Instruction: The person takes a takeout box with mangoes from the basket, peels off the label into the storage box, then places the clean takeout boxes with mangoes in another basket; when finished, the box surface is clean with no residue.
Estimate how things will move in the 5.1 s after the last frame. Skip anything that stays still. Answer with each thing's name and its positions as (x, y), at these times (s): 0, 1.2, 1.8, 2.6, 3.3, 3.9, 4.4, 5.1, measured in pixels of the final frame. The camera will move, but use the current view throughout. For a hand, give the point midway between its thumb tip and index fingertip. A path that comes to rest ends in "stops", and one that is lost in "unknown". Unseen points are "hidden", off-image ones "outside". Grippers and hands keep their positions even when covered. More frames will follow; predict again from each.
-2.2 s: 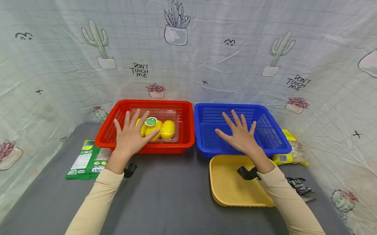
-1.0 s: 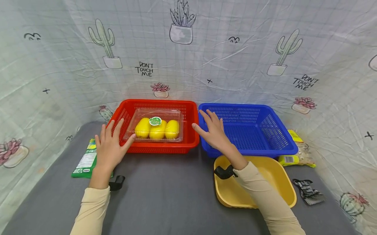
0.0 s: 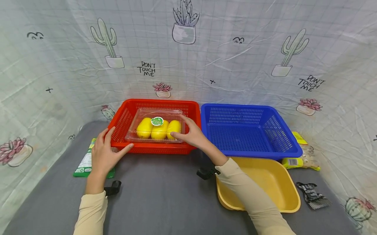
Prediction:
clear plastic takeout box with mangoes: (157, 126) (157, 126) (156, 126) (155, 125) (155, 126) (156, 126) (156, 121) (157, 118)
round green and white label: (157, 121) (157, 121) (157, 121) (155, 121) (154, 122) (154, 122) (155, 116) (157, 111)
right hand: (174, 124) (171, 124) (171, 124) (175, 123) (175, 121) (177, 120) (180, 117) (183, 115)

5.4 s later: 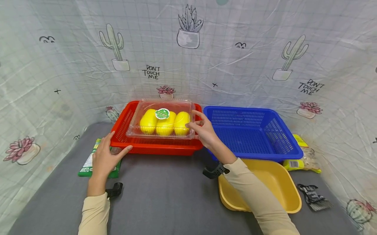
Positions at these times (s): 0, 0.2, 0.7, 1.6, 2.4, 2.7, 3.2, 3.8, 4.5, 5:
clear plastic takeout box with mangoes: (163, 120) (163, 121) (163, 122) (162, 128) (163, 137) (163, 140) (162, 147) (161, 156) (160, 169) (160, 179)
round green and white label: (162, 114) (163, 115) (163, 116) (162, 122) (163, 131) (163, 134) (162, 141) (162, 150) (160, 163) (161, 172)
left hand: (119, 139) (119, 139) (119, 139) (126, 143) (131, 152) (130, 156) (129, 161) (127, 170) (122, 183) (124, 190)
right hand: (188, 118) (190, 119) (191, 120) (193, 126) (194, 133) (195, 137) (196, 146) (197, 157) (196, 171) (195, 181)

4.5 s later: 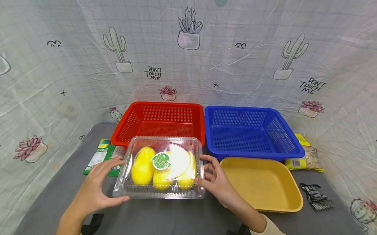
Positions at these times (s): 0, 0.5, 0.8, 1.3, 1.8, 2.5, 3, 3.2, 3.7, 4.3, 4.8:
clear plastic takeout box with mangoes: (161, 167) (161, 177) (162, 179) (164, 179) (165, 175) stops
round green and white label: (161, 161) (162, 170) (163, 173) (164, 173) (165, 169) stops
left hand: (125, 180) (126, 187) (128, 190) (132, 189) (135, 184) (135, 184) (135, 184) (135, 183) (135, 173) (141, 170) (141, 171)
right hand: (196, 169) (195, 179) (195, 181) (194, 180) (194, 175) (193, 175) (197, 174) (199, 173) (197, 169) (185, 167) (174, 164)

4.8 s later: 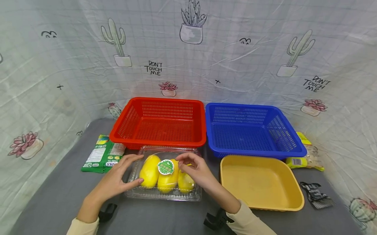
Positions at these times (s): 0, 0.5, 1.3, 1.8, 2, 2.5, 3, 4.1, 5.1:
round green and white label: (166, 167) (166, 167) (166, 167) (166, 167) (166, 168) (166, 167) (169, 168) (188, 168) (214, 169)
right hand: (175, 163) (170, 163) (166, 164) (167, 165) (167, 165) (168, 164) (170, 162) (189, 162) (217, 164)

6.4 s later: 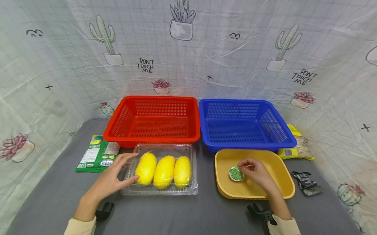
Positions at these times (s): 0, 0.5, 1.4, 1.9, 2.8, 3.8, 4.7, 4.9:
clear plastic takeout box with mangoes: (161, 170) (161, 170) (161, 170) (161, 170) (161, 170) (162, 174) (168, 176) (171, 170)
right hand: (238, 168) (239, 168) (240, 167) (247, 162) (267, 148) (270, 143) stops

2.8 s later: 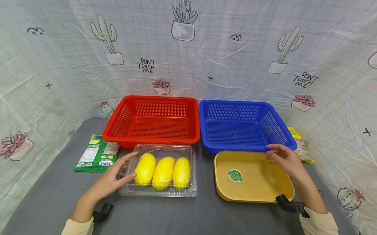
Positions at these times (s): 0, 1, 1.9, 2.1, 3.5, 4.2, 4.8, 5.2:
clear plastic takeout box with mangoes: (160, 171) (161, 175) (167, 177) (170, 171) (200, 135) (214, 120) (225, 115) (233, 114)
left hand: (135, 164) (133, 168) (137, 166) (139, 162) (168, 133) (184, 121) (195, 116) (206, 114)

